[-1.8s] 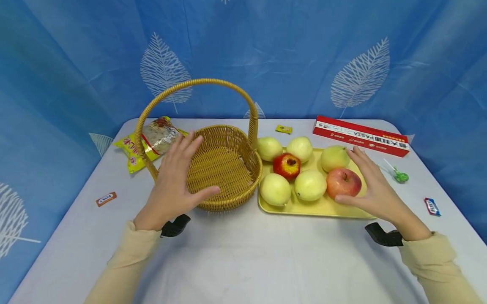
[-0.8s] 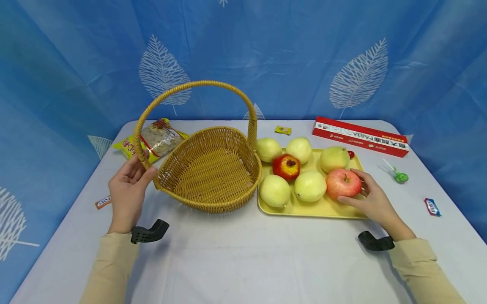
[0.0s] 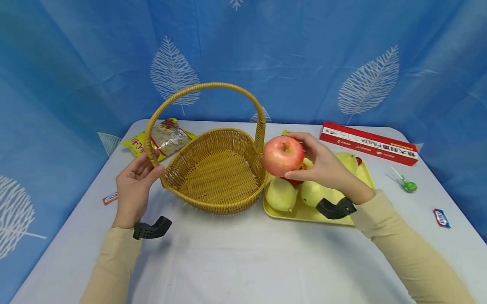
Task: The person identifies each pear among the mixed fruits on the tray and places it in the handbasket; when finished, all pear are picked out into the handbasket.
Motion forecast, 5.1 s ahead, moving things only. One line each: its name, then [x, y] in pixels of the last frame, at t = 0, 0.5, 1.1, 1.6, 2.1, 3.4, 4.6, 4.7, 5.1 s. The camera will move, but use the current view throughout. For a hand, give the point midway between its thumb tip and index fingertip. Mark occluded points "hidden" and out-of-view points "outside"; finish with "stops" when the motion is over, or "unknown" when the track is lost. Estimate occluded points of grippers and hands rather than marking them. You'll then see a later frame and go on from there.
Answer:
red apple: [283, 156] [207, 161] [199, 174] stops
pale yellow pear: [314, 193] [314, 193] [314, 193] [314, 193] [314, 193] [314, 193] [297, 164] [278, 156] [221, 152]
left hand: [157, 157] [157, 157] [157, 157] [157, 155] [158, 156] [152, 148] [157, 151] stops
right hand: [287, 155] [209, 160] [200, 172] [216, 154] [319, 169] [320, 181] [305, 168] [286, 161] [227, 156]

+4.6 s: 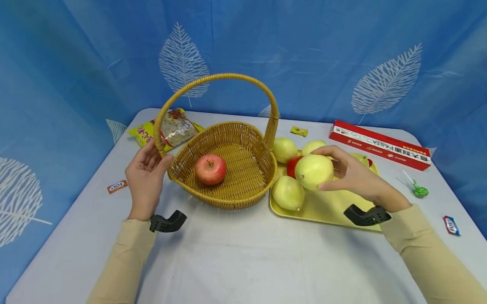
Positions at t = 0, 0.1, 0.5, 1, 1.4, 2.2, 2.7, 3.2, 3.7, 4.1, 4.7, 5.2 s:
red apple: [210, 170] [210, 170] [210, 170] [210, 170] [204, 171] [335, 183] [331, 190] [338, 189] stops
pale yellow pear: [314, 171] [296, 164] [236, 156] [244, 157] stops
pale yellow pear: [288, 193] [288, 193] [288, 193] [288, 193] [288, 193] [288, 193] [288, 193] [288, 192] [288, 170] [218, 174] [226, 186] [226, 186]
right hand: [316, 171] [298, 163] [235, 154] [215, 161] [201, 173] [331, 180] [323, 186] [285, 192] [285, 169] [213, 175] [207, 178] [340, 137]

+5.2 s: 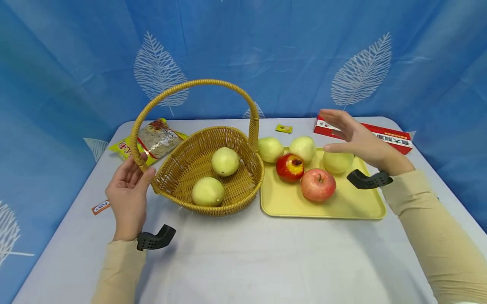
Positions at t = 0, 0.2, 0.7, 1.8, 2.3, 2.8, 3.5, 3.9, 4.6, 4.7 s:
yellow-green pear: [338, 160] [338, 160] [339, 159] [239, 167] [235, 178] [240, 178] stops
pale yellow pear: [302, 149] [302, 149] [302, 149] [302, 149] [302, 149] [302, 149] [302, 150] [302, 135] [183, 174] [181, 178]
right hand: [320, 131] [341, 140] [340, 152] [236, 163] [233, 176] [311, 125] [305, 146] [306, 130] [179, 171] [175, 176]

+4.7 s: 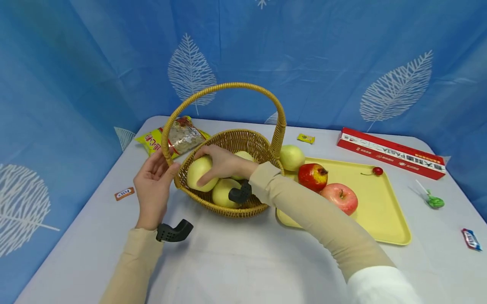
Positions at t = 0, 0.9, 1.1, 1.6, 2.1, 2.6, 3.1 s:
pale yellow pear: [291, 157] [291, 157] [291, 157] [291, 153] [306, 139] [251, 187] [253, 190]
right hand: [196, 172] [305, 137] [295, 146] [289, 150] [303, 136] [251, 183] [250, 187]

